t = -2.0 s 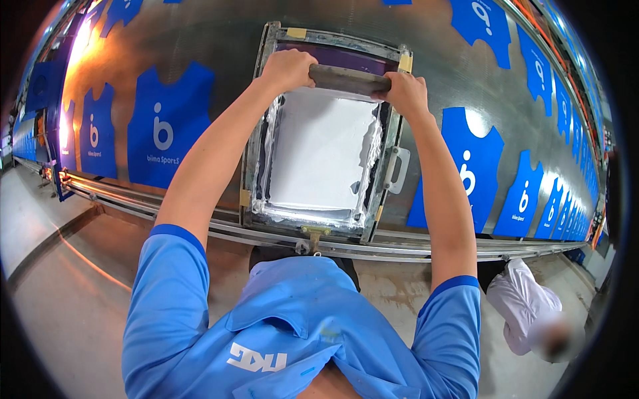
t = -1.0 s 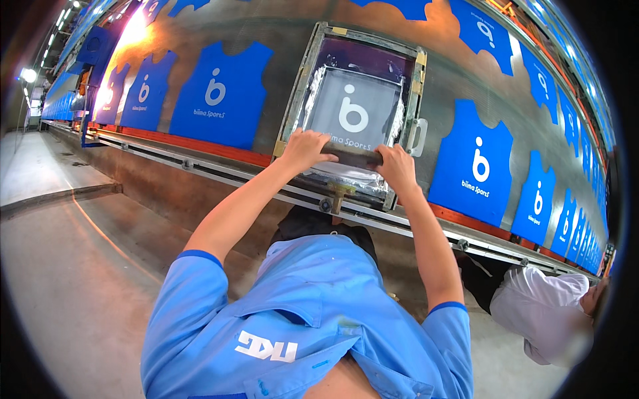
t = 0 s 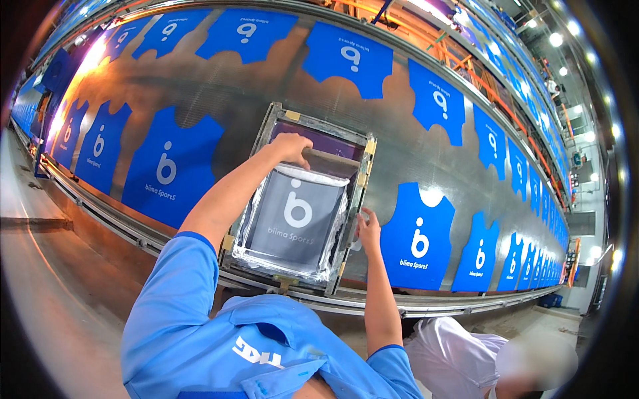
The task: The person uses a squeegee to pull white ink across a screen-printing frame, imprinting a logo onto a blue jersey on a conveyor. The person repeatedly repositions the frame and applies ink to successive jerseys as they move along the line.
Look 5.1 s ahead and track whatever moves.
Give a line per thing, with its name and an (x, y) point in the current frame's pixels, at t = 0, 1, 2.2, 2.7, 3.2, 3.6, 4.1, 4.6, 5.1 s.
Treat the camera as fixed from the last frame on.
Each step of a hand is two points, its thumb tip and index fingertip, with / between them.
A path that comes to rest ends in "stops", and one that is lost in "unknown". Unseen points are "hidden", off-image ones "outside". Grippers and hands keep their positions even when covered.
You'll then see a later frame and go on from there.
squeegee with wooden handle: (324, 161) (281, 243) (306, 161) (307, 169) (283, 234) (280, 220) (309, 182) (309, 177) (305, 233)
metal screen-printing frame: (302, 199) (279, 193) (268, 184) (268, 184) (268, 184) (268, 184) (268, 184) (283, 198) (303, 162)
left hand: (308, 170)/(305, 152) (262, 249)/(260, 237) (272, 165)/(273, 153) (273, 172)/(272, 161) (249, 234)/(251, 226) (262, 229)/(251, 212) (294, 191)/(281, 174) (281, 174)/(294, 167) (277, 236)/(293, 225)
right hand: (358, 215)/(361, 210) (361, 189)/(359, 187) (343, 176)/(350, 157) (329, 184)/(339, 176) (313, 241)/(317, 234) (293, 235)/(307, 222) (351, 191)/(358, 186) (350, 214)/(353, 212) (382, 160)/(382, 159)

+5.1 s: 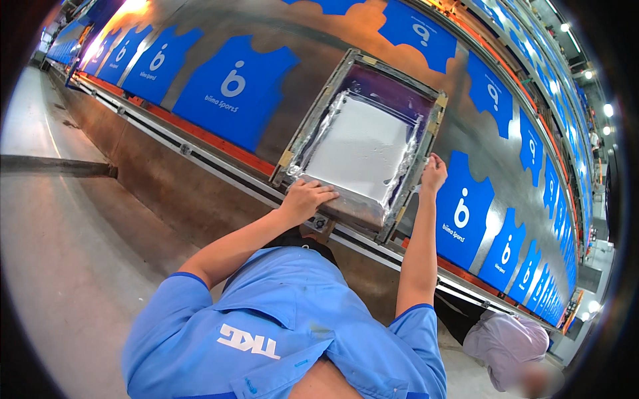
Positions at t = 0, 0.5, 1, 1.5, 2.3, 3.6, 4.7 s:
squeegee with wooden handle: (344, 204) (316, 192) (273, 209) (307, 38) (392, 49) (402, 159) (381, 210)
metal screen-printing frame: (364, 148) (319, 145) outside outside (347, 149) (347, 149) (391, 171)
left hand: (318, 200)/(335, 194) (296, 192)/(294, 178) (229, 191)/(241, 190) (279, 40)/(283, 34) (371, 41)/(375, 39) (391, 159)/(384, 148) (358, 205)/(373, 202)
right hand: (431, 156)/(431, 154) (401, 164)/(399, 162) (434, 162)/(433, 156) (357, 75)/(365, 71) (406, 62)/(414, 62) (416, 162)/(420, 158) (441, 187)/(443, 186)

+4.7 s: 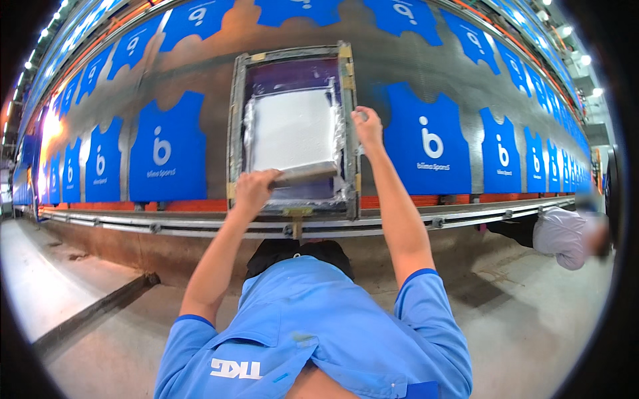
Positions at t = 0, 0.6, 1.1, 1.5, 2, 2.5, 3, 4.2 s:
squeegee with wooden handle: (297, 176) (260, 212) (269, 220) (258, 127) (264, 79) (267, 116) (267, 190) (278, 110)
metal screen-printing frame: (294, 132) (260, 144) (267, 147) (266, 147) (261, 135) (261, 135) (261, 135) (273, 153)
left hand: (270, 186)/(282, 174) (241, 222)/(231, 210) (235, 225)/(239, 214) (230, 140)/(229, 132) (235, 92)/(234, 78) (239, 126)/(236, 119) (242, 195)/(239, 186) (261, 122)/(259, 110)
right hand: (353, 112)/(358, 109) (336, 121)/(334, 121) (335, 131)/(334, 130) (334, 133)/(336, 130) (292, 84)/(299, 70) (291, 121)/(299, 111) (297, 190)/(297, 181) (332, 145)/(337, 141)

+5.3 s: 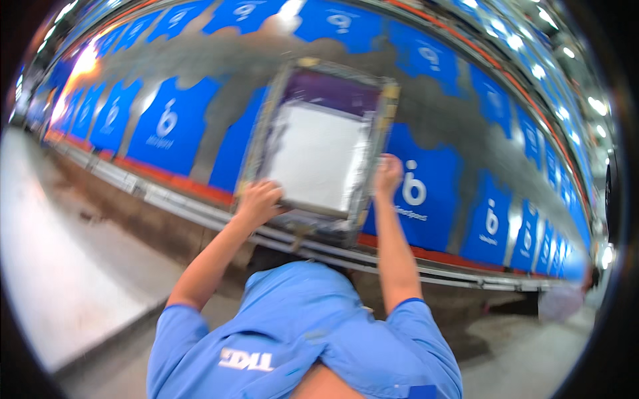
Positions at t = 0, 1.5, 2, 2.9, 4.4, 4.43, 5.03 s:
squeegee with wooden handle: (308, 209) (310, 117) (308, 129) (294, 254) (298, 210) (297, 211) (304, 209)
metal screen-printing frame: (319, 152) (302, 176) stops
left hand: (285, 210)/(277, 198) (281, 121)/(284, 110) (280, 130)/(281, 121) (257, 255)/(270, 245) (281, 218)/(265, 196) stops
right hand: (387, 157)/(383, 158) (338, 127)/(342, 111) (330, 139)/(340, 134) (327, 272)/(323, 256) (323, 222)/(329, 211) (322, 222)/(328, 210) (329, 213)/(333, 207)

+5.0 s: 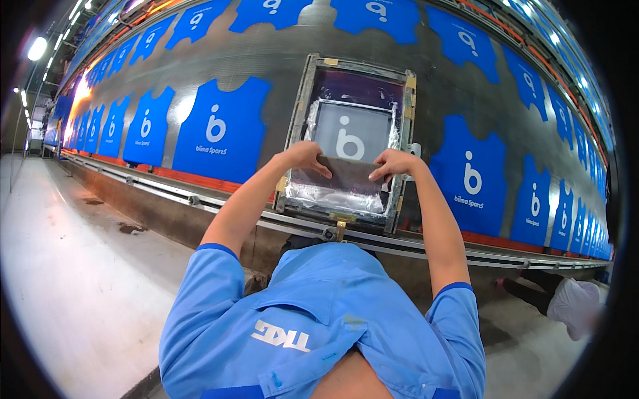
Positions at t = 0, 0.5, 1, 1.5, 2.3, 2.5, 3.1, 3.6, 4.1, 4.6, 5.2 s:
squeegee with wooden handle: (348, 173) (366, 107) (355, 123) (356, 219) (320, 223) (320, 224) (327, 97) (330, 84) (321, 157) (315, 203) (334, 153)
metal screen-printing frame: (349, 142) (347, 156) (342, 150) (362, 145) (342, 147) (344, 150) (334, 146) (337, 152) stops
left hand: (329, 177)/(315, 163) (350, 110)/(334, 96) (328, 128)/(335, 118) (324, 225)/(344, 211) (289, 223)/(291, 212) (281, 223)/(290, 215) (295, 106)/(299, 95) (299, 92)/(303, 80) (287, 156)/(290, 150) (298, 209)/(288, 195) (317, 163)/(304, 147)
right hand: (372, 175)/(375, 170) (414, 166)/(419, 160) (400, 148)/(406, 146) (432, 142)/(431, 141) (406, 155)/(404, 153) (408, 154)/(405, 153) (386, 137)/(393, 128) (354, 95)/(364, 85) (348, 165)/(357, 158) (332, 215)/(346, 206) (385, 171)/(394, 165)

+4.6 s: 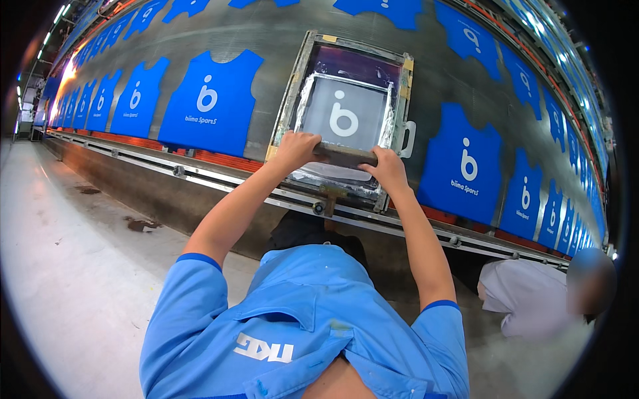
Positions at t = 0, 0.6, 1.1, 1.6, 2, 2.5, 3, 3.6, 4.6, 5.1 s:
squeegee with wooden handle: (343, 156) (365, 108) (370, 94) (332, 188) (300, 201) (351, 192) (358, 100) (372, 38) (350, 166) (347, 141)
metal screen-printing frame: (344, 120) (344, 120) (348, 141) (340, 126) (333, 124) (347, 123) (348, 116) (344, 122) stops
left hand: (324, 161)/(314, 146) (348, 115)/(333, 100) (345, 97)/(353, 86) (301, 186)/(315, 178) (271, 202)/(270, 189) (310, 189)/(319, 179) (322, 99)/(329, 95) (341, 39)/(344, 30) (327, 163)/(322, 152) (336, 148)/(323, 135)
right hand: (361, 169)/(375, 160) (412, 130)/(418, 127) (409, 142)/(412, 141) (402, 130)/(404, 127) (403, 123)/(400, 120) (431, 132)/(428, 130) (428, 106)/(427, 104) (394, 50)/(399, 41) (376, 175)/(380, 165) (360, 151)/(371, 146)

